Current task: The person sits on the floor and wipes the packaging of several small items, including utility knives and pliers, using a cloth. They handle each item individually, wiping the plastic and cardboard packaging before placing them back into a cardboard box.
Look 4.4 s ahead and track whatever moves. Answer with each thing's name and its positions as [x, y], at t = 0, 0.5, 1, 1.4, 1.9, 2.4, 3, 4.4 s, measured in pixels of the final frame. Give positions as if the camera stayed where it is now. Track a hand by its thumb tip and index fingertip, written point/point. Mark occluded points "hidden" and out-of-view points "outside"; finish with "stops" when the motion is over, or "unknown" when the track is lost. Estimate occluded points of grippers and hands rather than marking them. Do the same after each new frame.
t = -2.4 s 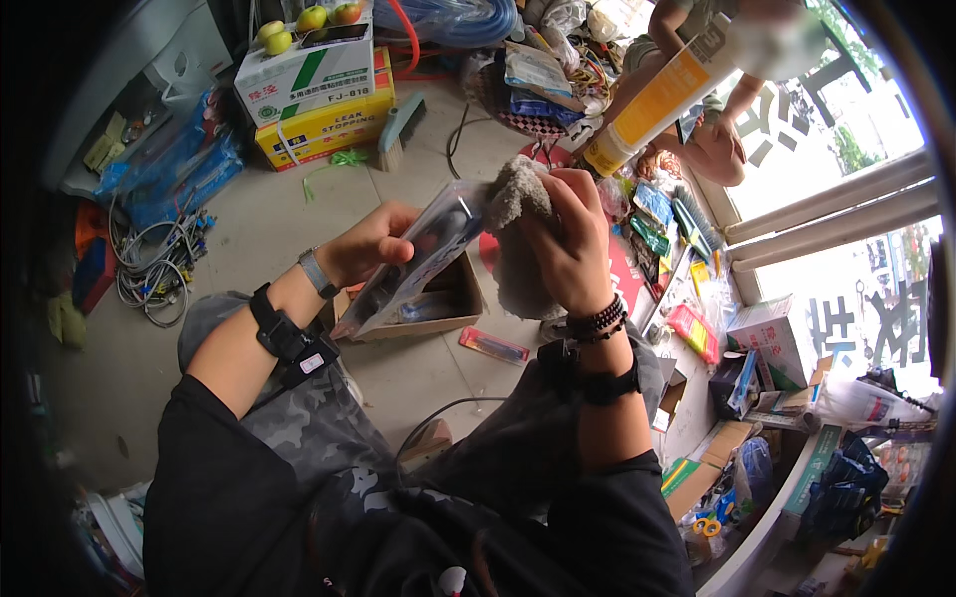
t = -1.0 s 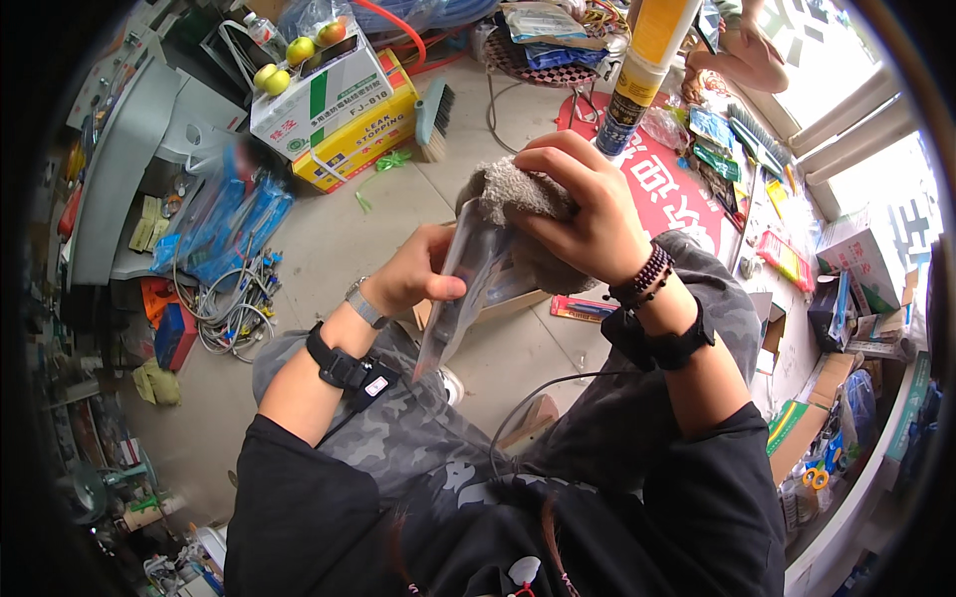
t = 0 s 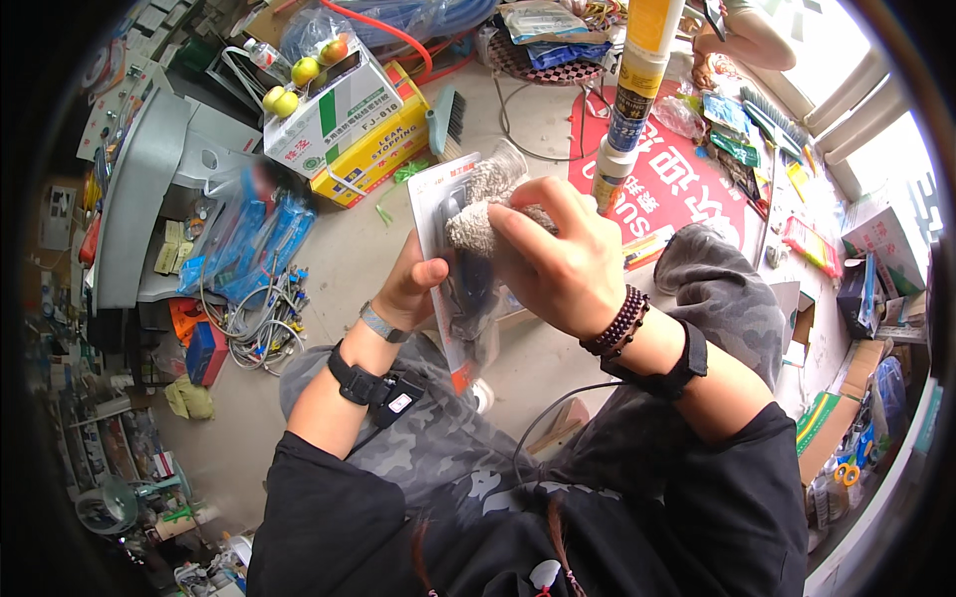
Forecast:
grey-brown cloth: [485, 212] [499, 205] [572, 189] [537, 201] [498, 228] [498, 229] [491, 229] [504, 293]
blue-handled pliers in blister pack: [463, 272] [473, 279] [442, 274] [483, 276] [488, 300] [484, 291] [487, 296] [373, 245]
left hand: [439, 264]/[482, 206] [458, 266]/[489, 218] [393, 241]/[471, 204] [476, 258]/[504, 223] [510, 275]/[509, 242] [500, 267]/[498, 233] [437, 235]/[498, 223] [261, 196]/[353, 162]
right hand: [512, 243]/[496, 212] [528, 219]/[518, 197] [583, 170]/[580, 131] [543, 196]/[541, 152] [523, 249]/[509, 230] [510, 251]/[513, 239] [500, 256]/[499, 238] [513, 320]/[511, 318]

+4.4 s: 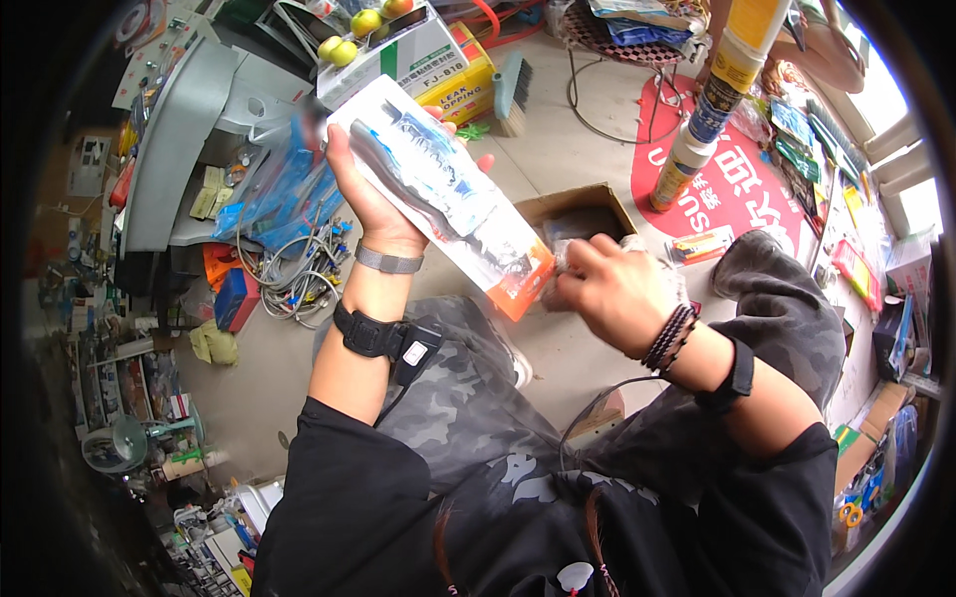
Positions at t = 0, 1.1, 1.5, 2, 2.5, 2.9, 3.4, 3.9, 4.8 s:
grey-brown cloth: [575, 269] [557, 276] [551, 313] [574, 290] [560, 271] [570, 261] [580, 235] [619, 238] [659, 223]
blue-handled pliers in blister pack: [442, 197] [475, 213] [480, 231] [446, 225] [471, 214] [477, 214] [506, 241] [538, 241] [546, 251]
left hand: [319, 131]/[429, 106] [346, 147]/[496, 133] [361, 148]/[512, 137] [311, 160]/[443, 128] [334, 162]/[496, 131] [325, 183]/[503, 143] [375, 166]/[533, 153] [418, 173]/[560, 156] [422, 178]/[585, 173]
right hand: [581, 298]/[579, 296] [570, 299]/[554, 259] [584, 326]/[548, 299] [606, 307]/[575, 267] [568, 282]/[574, 261] [578, 274]/[597, 259] [597, 251]/[614, 238] [613, 210]/[637, 206] [642, 167]/[668, 162]

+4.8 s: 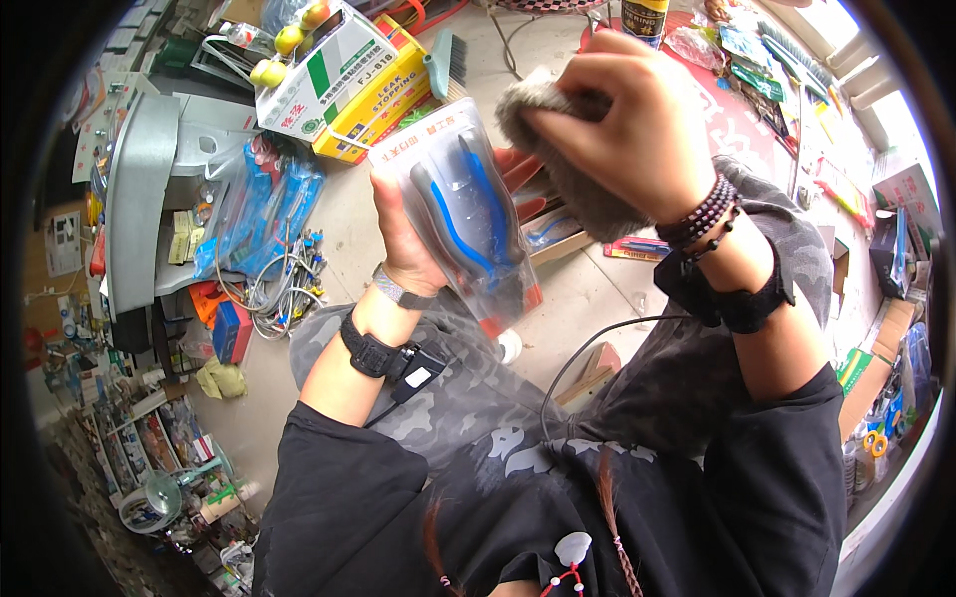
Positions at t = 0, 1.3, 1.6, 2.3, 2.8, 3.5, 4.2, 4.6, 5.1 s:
grey-brown cloth: [575, 164] [518, 166] [525, 136] [535, 139] [471, 205] [476, 230] [474, 274] [542, 206] [626, 133]
blue-handled pliers in blister pack: [465, 221] [457, 259] [456, 257] [427, 234] [406, 206] [358, 177] [373, 156] [402, 137] [471, 63]
left hand: [327, 183]/[493, 133] [359, 163]/[493, 171] [356, 167]/[495, 170] [300, 170]/[437, 126] [263, 158]/[379, 82] [213, 176]/[268, 90] [238, 175]/[275, 109] [257, 150]/[306, 108] [338, 121]/[358, 114]
right hand: [540, 111]/[570, 98] [532, 175]/[538, 168] [521, 115]/[540, 112] [536, 114]/[562, 118] [492, 212]/[506, 203] [508, 234]/[506, 224] [505, 282]/[494, 273] [522, 152]/[513, 104] [624, 48]/[628, 57]

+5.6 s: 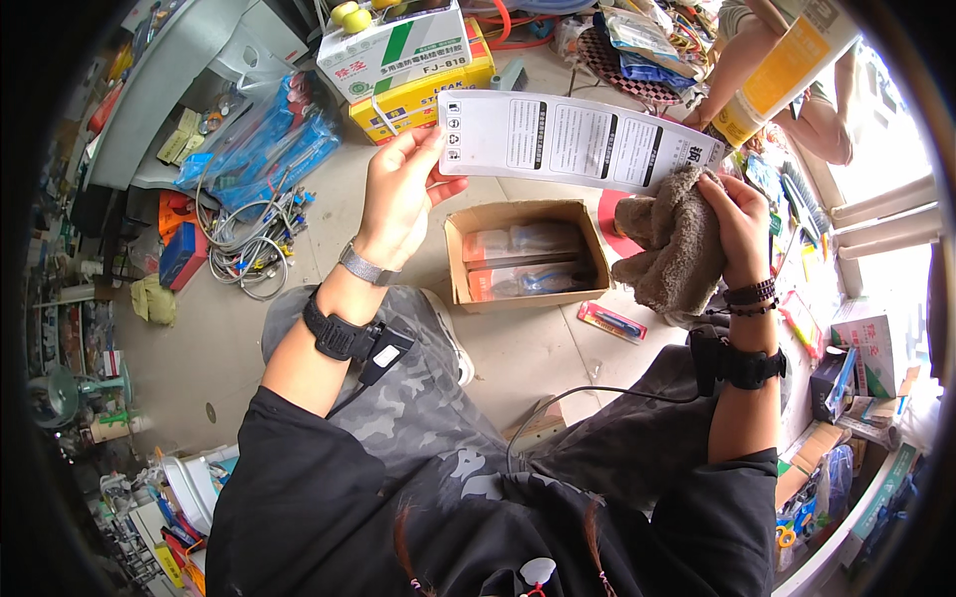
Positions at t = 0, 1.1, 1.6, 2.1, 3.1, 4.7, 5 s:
grey-brown cloth: [672, 243] [683, 254] [546, 277] [581, 312] [598, 332] [715, 362] [725, 372]
blue-handled pliers in blister pack: [580, 139] [567, 251] [530, 181] [502, 167] [542, 135] [677, 297] [691, 305]
left hand: [437, 130]/[450, 135] [465, 179]/[561, 263] [517, 190]/[556, 203] [481, 159]/[529, 169] [534, 203]/[552, 174] [488, 325]/[486, 296] [482, 325]/[487, 294]
right hand: [700, 180]/[692, 178] [684, 192]/[683, 185] [559, 265]/[563, 254] [568, 297]/[566, 278] [585, 286]/[573, 266] [740, 307]/[736, 310] [753, 317]/[745, 320]

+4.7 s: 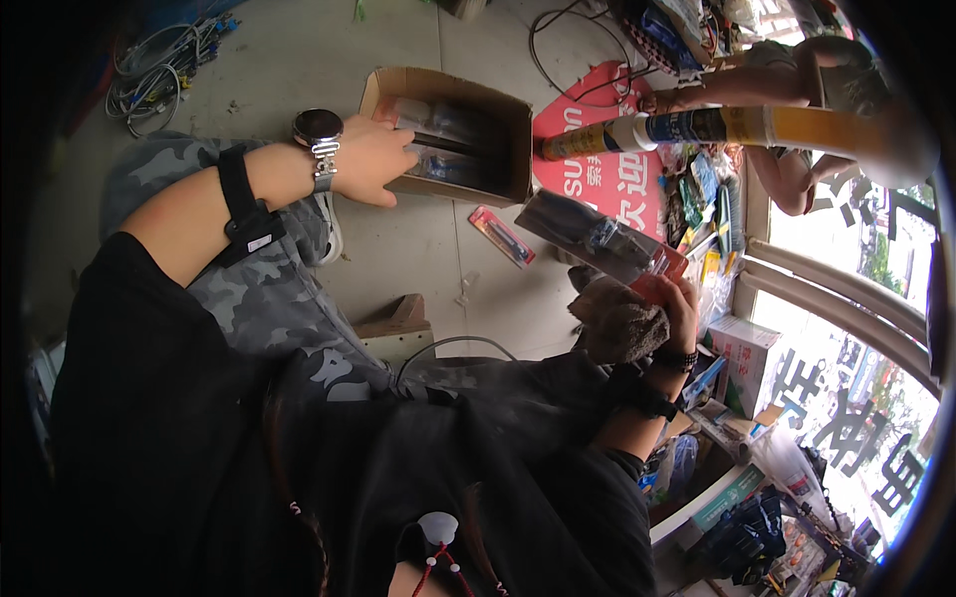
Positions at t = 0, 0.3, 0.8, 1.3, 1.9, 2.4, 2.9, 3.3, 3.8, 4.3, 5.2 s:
grey-brown cloth: [615, 318] [618, 330] [571, 306] [591, 265] [694, 279] [645, 305] [655, 318] [641, 322] [631, 310] [624, 294] [617, 190]
blue-handled pliers in blister pack: [597, 239] [605, 253] [545, 251] [556, 219] [583, 200] stops
blue tool in orange-topped plastic sleeve: [444, 122] [444, 122] [444, 122] [444, 122] [444, 122] [444, 122] [449, 114] [441, 109] [463, 109] [474, 106] [549, 13]
left hand: [382, 199]/[391, 165] [375, 197]/[392, 164] [372, 198]/[388, 165] [364, 198]/[378, 165] [411, 116]/[408, 117] [391, 103]/[386, 118] [378, 101]/[382, 105] [373, 85]/[380, 87] [425, 59]/[412, 74] [468, 89]/[437, 59] outside
right hand: [659, 277]/[654, 278] [664, 291]/[653, 290] [573, 254]/[576, 268] [598, 214]/[602, 219] [764, 266]/[751, 249] [710, 281]/[703, 270] [696, 291]/[692, 283] [675, 275]/[669, 267] [670, 264]/[660, 257] [659, 251]/[652, 245] [694, 143]/[670, 142]

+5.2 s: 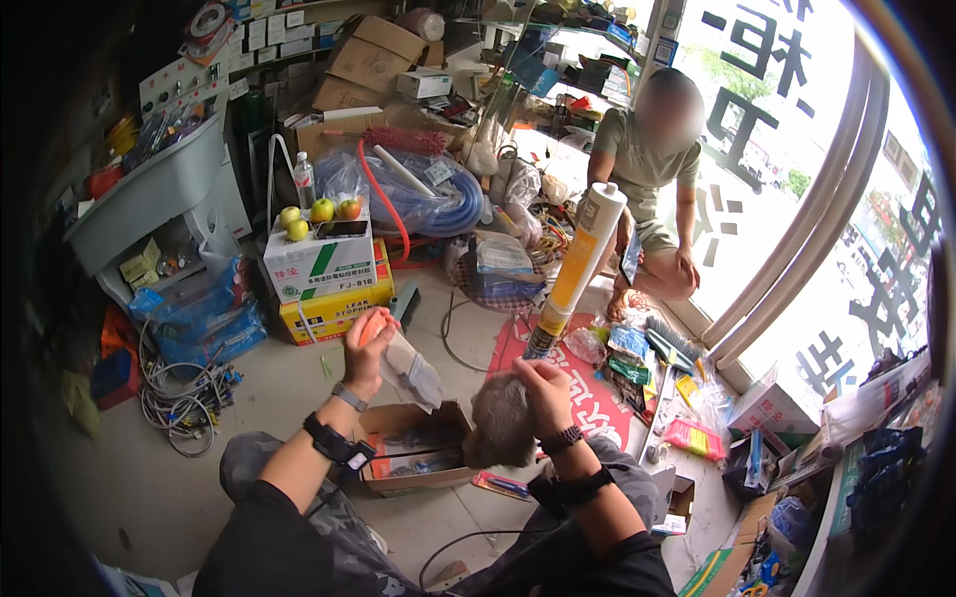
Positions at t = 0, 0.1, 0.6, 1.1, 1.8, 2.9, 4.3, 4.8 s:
grey-brown cloth: [500, 421] [490, 395] [430, 377] [439, 394] [469, 419] [438, 386] [419, 421] [409, 427]
blue tool in orange-topped plastic sleeve: [403, 361] [403, 364] [406, 347] [401, 364] [370, 364] [376, 371] [381, 387] [383, 386]
left hand: [392, 327]/[389, 318] [395, 323]/[396, 312] [409, 341]/[414, 342] [395, 332]/[405, 328] [293, 286]/[338, 284] [321, 310]/[386, 303] [359, 328]/[385, 333] [353, 313]/[367, 320]
right hand: [519, 364]/[513, 372] [523, 337]/[512, 345] [413, 390]/[423, 347] [440, 363]/[444, 349] [486, 367]/[451, 364] [430, 388]/[430, 360] [426, 428]/[411, 402] [425, 450]/[404, 431]

